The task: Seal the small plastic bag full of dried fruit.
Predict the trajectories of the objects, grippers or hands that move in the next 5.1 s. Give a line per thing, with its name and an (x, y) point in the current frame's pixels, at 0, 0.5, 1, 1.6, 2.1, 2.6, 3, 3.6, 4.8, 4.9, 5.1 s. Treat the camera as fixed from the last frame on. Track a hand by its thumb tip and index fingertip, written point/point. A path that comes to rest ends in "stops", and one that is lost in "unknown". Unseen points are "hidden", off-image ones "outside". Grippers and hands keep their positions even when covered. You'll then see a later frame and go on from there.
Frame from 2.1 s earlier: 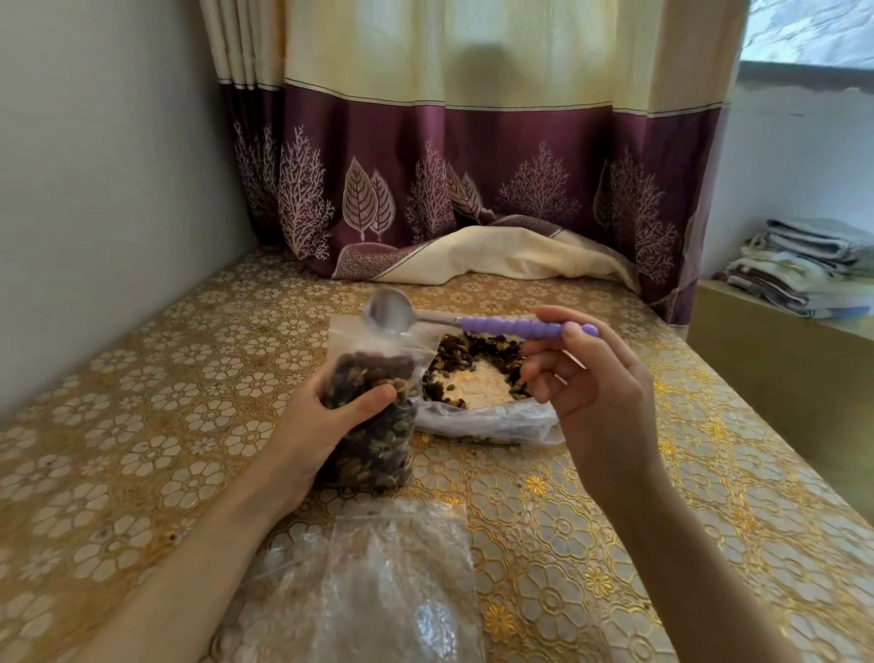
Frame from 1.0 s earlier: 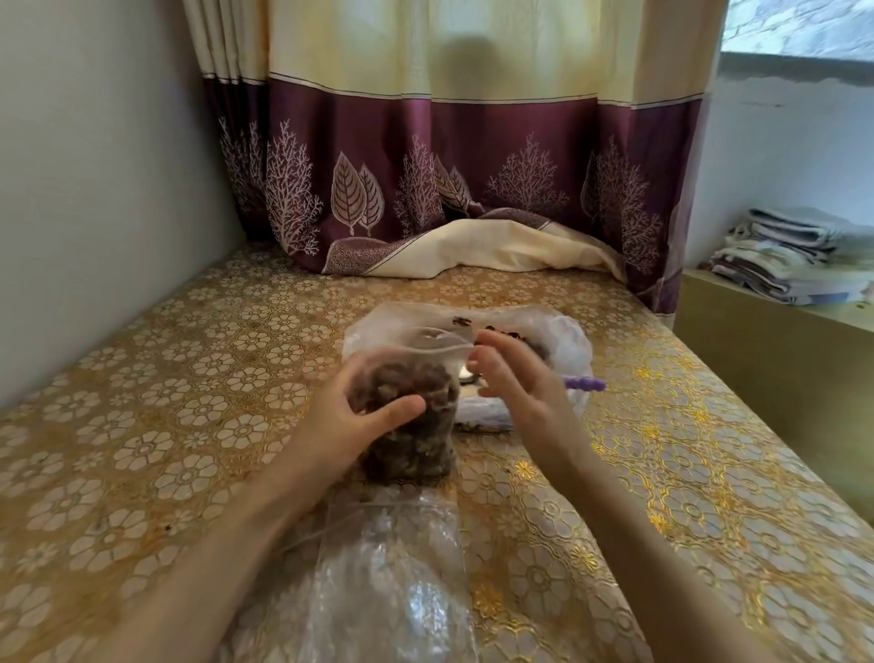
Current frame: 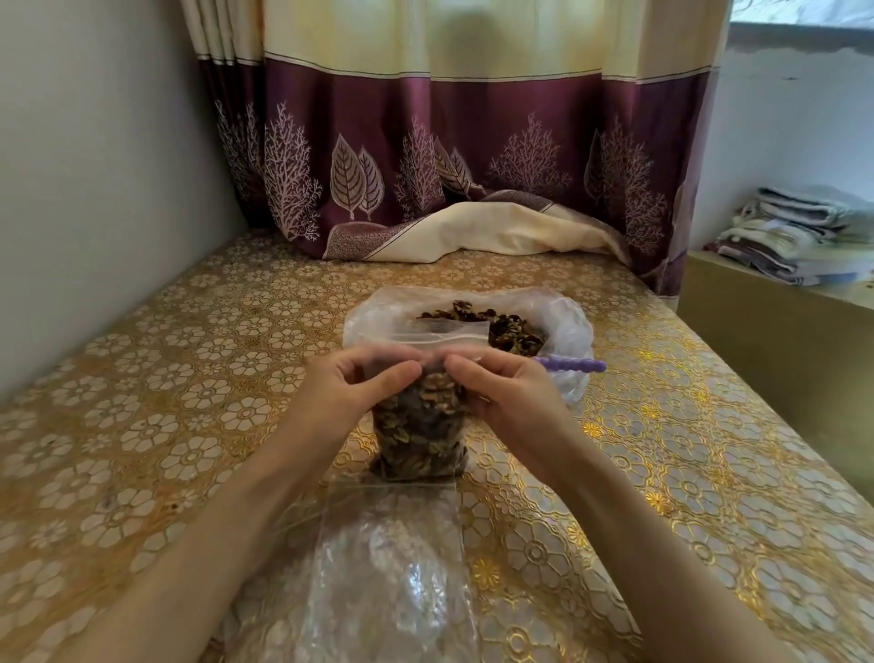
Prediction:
left hand: (421, 376)/(431, 360) (394, 342)/(403, 337) (381, 339)/(391, 336) (383, 340)/(390, 338) (389, 337)/(401, 343) (405, 344)/(416, 345) (416, 352)/(422, 353) (423, 361)/(427, 358) (408, 362)/(406, 350) (395, 357)/(394, 348) (380, 347)/(361, 354)
right hand: (448, 364)/(424, 359) (482, 341)/(462, 338) (487, 337)/(470, 339) (480, 335)/(473, 341) (473, 336)/(469, 344) (461, 343)/(459, 348) (451, 348)/(449, 349) (440, 360)/(439, 363) (461, 350)/(453, 347) (468, 347)/(462, 345) (476, 341)/(464, 348)

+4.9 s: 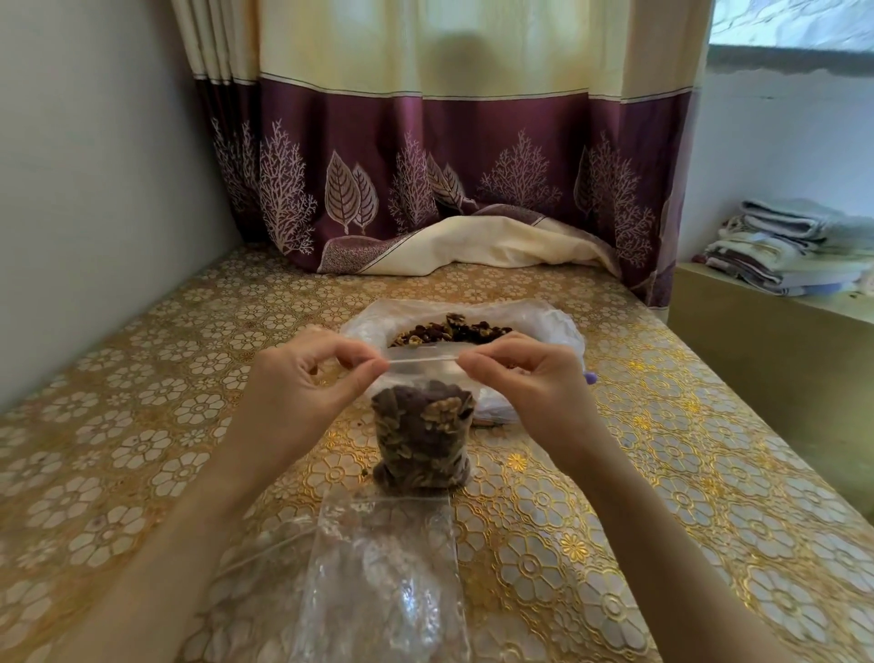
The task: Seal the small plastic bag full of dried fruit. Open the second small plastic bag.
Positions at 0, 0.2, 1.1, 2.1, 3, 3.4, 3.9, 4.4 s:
small zip bag full of dried fruit: (423, 420) (423, 418) (445, 345) (659, 370) (658, 379) stops
small clear zip bag: (381, 582) (381, 582) (381, 582) (386, 597) (395, 550) (396, 367) (453, 383) (449, 394)
left hand: (387, 371)/(387, 362) (372, 361)/(354, 369) (420, 382)/(451, 355) (432, 522)/(438, 485) (404, 456)/(396, 448) (338, 334)/(334, 322) (480, 423)/(455, 405) (447, 430)/(454, 415)
right hand: (459, 360)/(454, 358) (467, 354)/(455, 362) (424, 377)/(440, 343) (631, 353)/(658, 330) (426, 440)/(425, 445) (475, 376)/(464, 390) (456, 405)/(441, 406) (436, 414)/(434, 427)

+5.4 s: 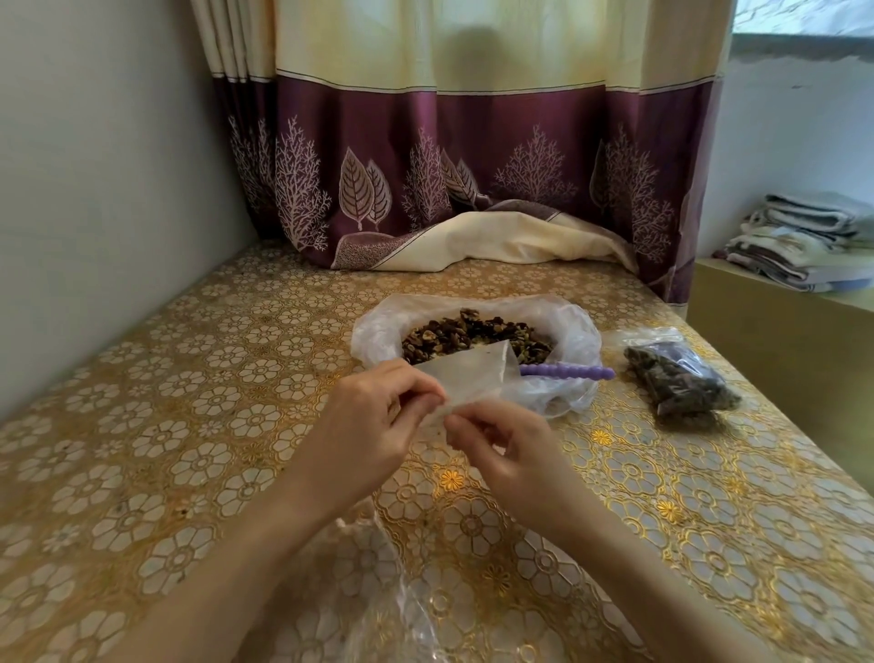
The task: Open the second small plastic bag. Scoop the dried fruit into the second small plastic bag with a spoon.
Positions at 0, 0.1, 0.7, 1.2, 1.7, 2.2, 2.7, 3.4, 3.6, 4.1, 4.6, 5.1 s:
metal spoon with purple handle: (537, 370) (537, 370) (537, 370) (537, 370) (537, 370) (537, 370) (534, 370) (556, 354) (554, 346) (553, 351) (516, 332) (447, 349)
small clear zip bag: (462, 387) (453, 376) (408, 395) (425, 428) (417, 426) (415, 432) (382, 397) (383, 399) (383, 398) (383, 398) (376, 396) (361, 391)
left hand: (438, 399)/(451, 398) (417, 376)/(431, 367) (473, 419)/(459, 435) (468, 408)/(459, 416) (463, 510)/(467, 368) (467, 484)/(463, 383) (439, 419)/(404, 336) (434, 417)/(403, 341) (435, 416)/(405, 341) (434, 415)/(400, 333) (422, 401)/(384, 324) (407, 377)/(366, 315)
right hand: (441, 423)/(438, 441) (459, 408)/(464, 439) (490, 386)/(475, 366) (433, 449)/(432, 423) (459, 437)/(441, 385) (449, 440)/(433, 401) (570, 373)/(589, 356) (593, 333)/(579, 350) (587, 323)/(572, 340) (588, 339)/(572, 349) (567, 318)/(553, 331) (492, 341)/(480, 335)

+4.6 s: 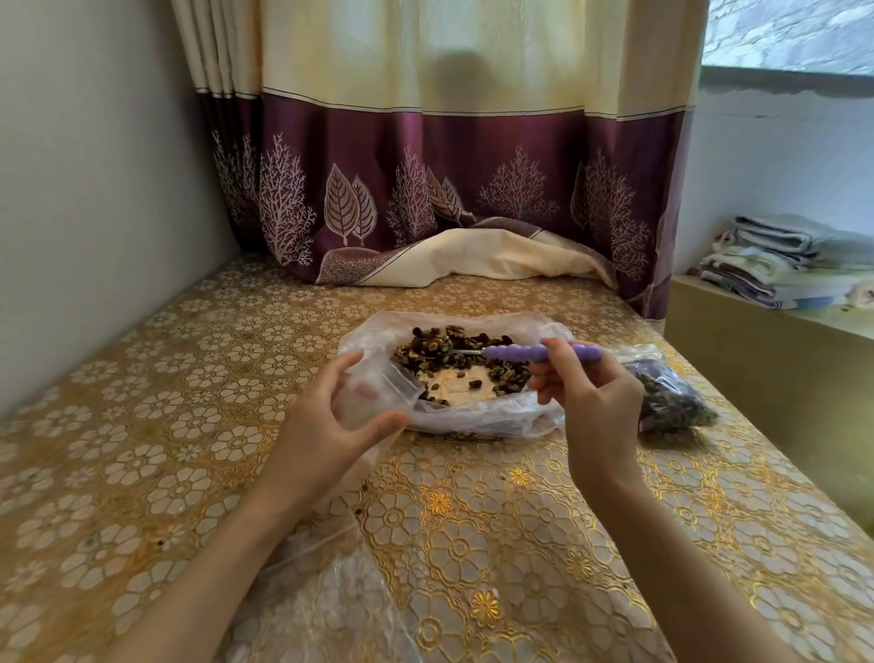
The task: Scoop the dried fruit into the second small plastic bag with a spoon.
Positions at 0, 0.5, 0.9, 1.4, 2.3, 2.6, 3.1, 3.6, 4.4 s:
metal spoon with purple handle: (503, 353) (434, 372) (527, 347) (539, 369) (531, 364) (532, 361) (476, 336) (459, 342) (560, 374)
small clear zip bag: (363, 418) (348, 414) (337, 409) (352, 411) (355, 414) (358, 414) (354, 415) (347, 415) (352, 409)
left hand: (410, 423)/(371, 344) (395, 400)/(353, 335) (385, 380)/(361, 359) (400, 386)/(364, 343) (404, 379)/(382, 354) (405, 395)/(378, 342) (397, 391)/(377, 357) (386, 381)/(366, 356) (388, 386)/(363, 357)
right hand: (552, 339)/(539, 352) (480, 363)/(468, 358) (578, 333)/(562, 346) (571, 353)/(558, 367) (552, 357)/(539, 363) (562, 354)/(545, 361) (528, 329)/(513, 334) (513, 340)/(497, 331) (606, 346)/(586, 365)

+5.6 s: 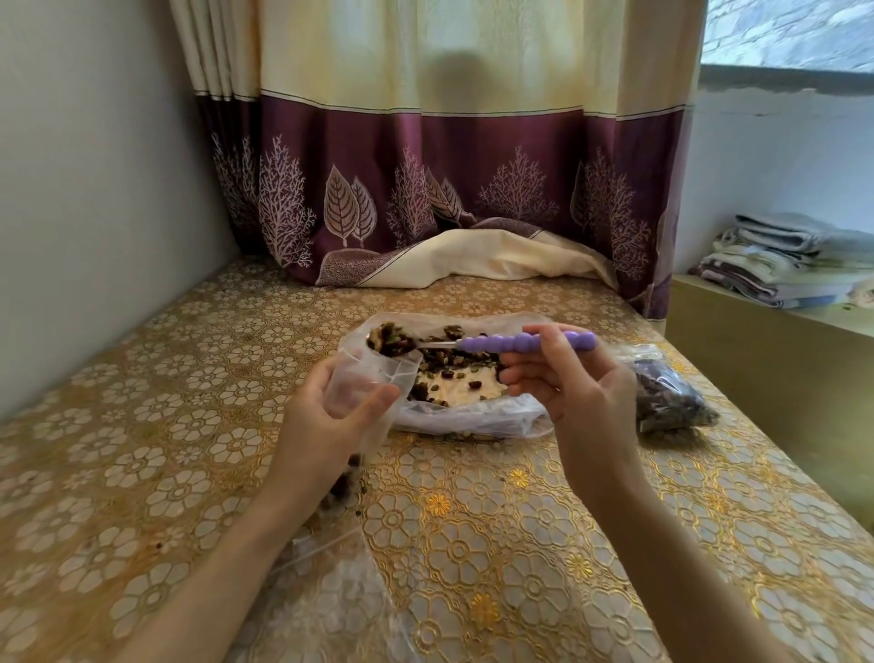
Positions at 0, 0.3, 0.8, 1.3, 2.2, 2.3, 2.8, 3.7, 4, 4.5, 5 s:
metal spoon with purple handle: (481, 343) (462, 345) (504, 375) (462, 387) (508, 333) (491, 339) (479, 338) (486, 356) (470, 363) (482, 364) (476, 350)
small clear zip bag: (361, 417) (354, 415) (331, 406) (338, 405) (369, 415) (369, 416) (364, 417) (312, 404) (334, 406) (368, 407) (368, 409)
left hand: (399, 392)/(368, 352) (390, 388)/(371, 364) (361, 364)/(343, 347) (370, 366)/(348, 337) (411, 400)/(384, 356) (410, 398)/(383, 359) (400, 388)/(378, 363) (344, 358)/(316, 310) (369, 380)/(338, 340) (400, 425)/(361, 363) (393, 425)/(356, 366)
right hand: (540, 329)/(520, 335) (517, 345)/(498, 336) (532, 355)/(515, 376) (489, 371)/(459, 394) (557, 321)/(539, 330) (545, 323)/(525, 331) (535, 340)/(515, 329) (509, 336)/(487, 355) (488, 361)/(464, 363) (509, 361)/(486, 366) (523, 340)/(509, 343)

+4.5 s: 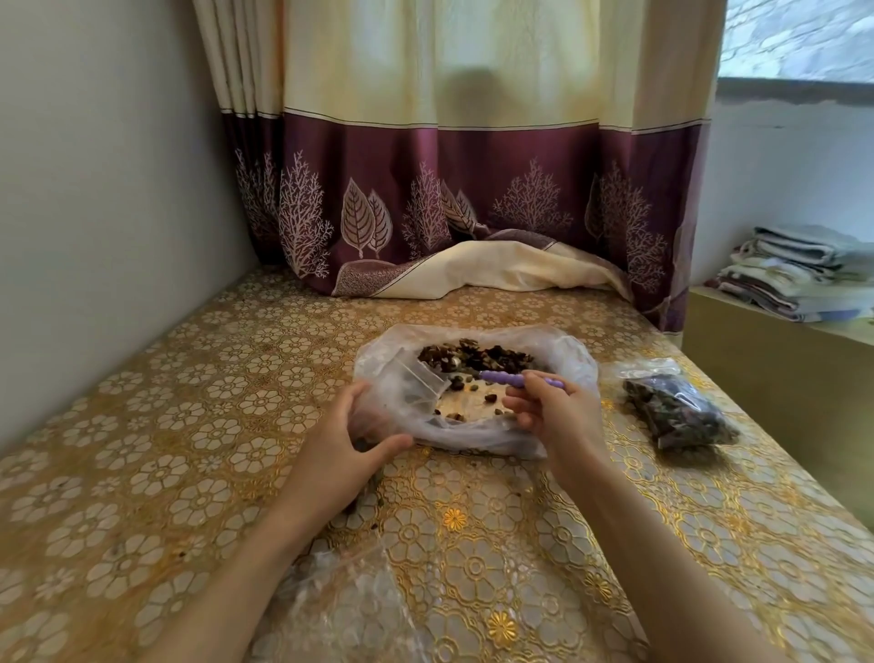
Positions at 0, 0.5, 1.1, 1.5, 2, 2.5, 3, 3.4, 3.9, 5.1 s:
metal spoon with purple handle: (498, 377) (493, 365) (527, 359) (523, 382) (471, 399) (517, 372) (477, 382) (498, 360) (556, 380) (523, 398)
left hand: (417, 438)/(378, 375) (409, 438)/(373, 378) (407, 437)/(377, 392) (396, 444)/(381, 420) (393, 442)/(384, 426) (392, 442)/(380, 429) (396, 445)/(379, 414) (400, 451)/(375, 390) (397, 452)/(374, 393) (399, 452)/(382, 400)
right hand: (525, 375)/(502, 379) (541, 355)/(526, 358) (570, 359)/(558, 356) (547, 366)/(523, 377) (496, 386)/(470, 408) (551, 361)/(529, 371) (521, 360)/(507, 371) (545, 353)/(532, 354) (593, 352)/(571, 367) (567, 383)/(551, 393)

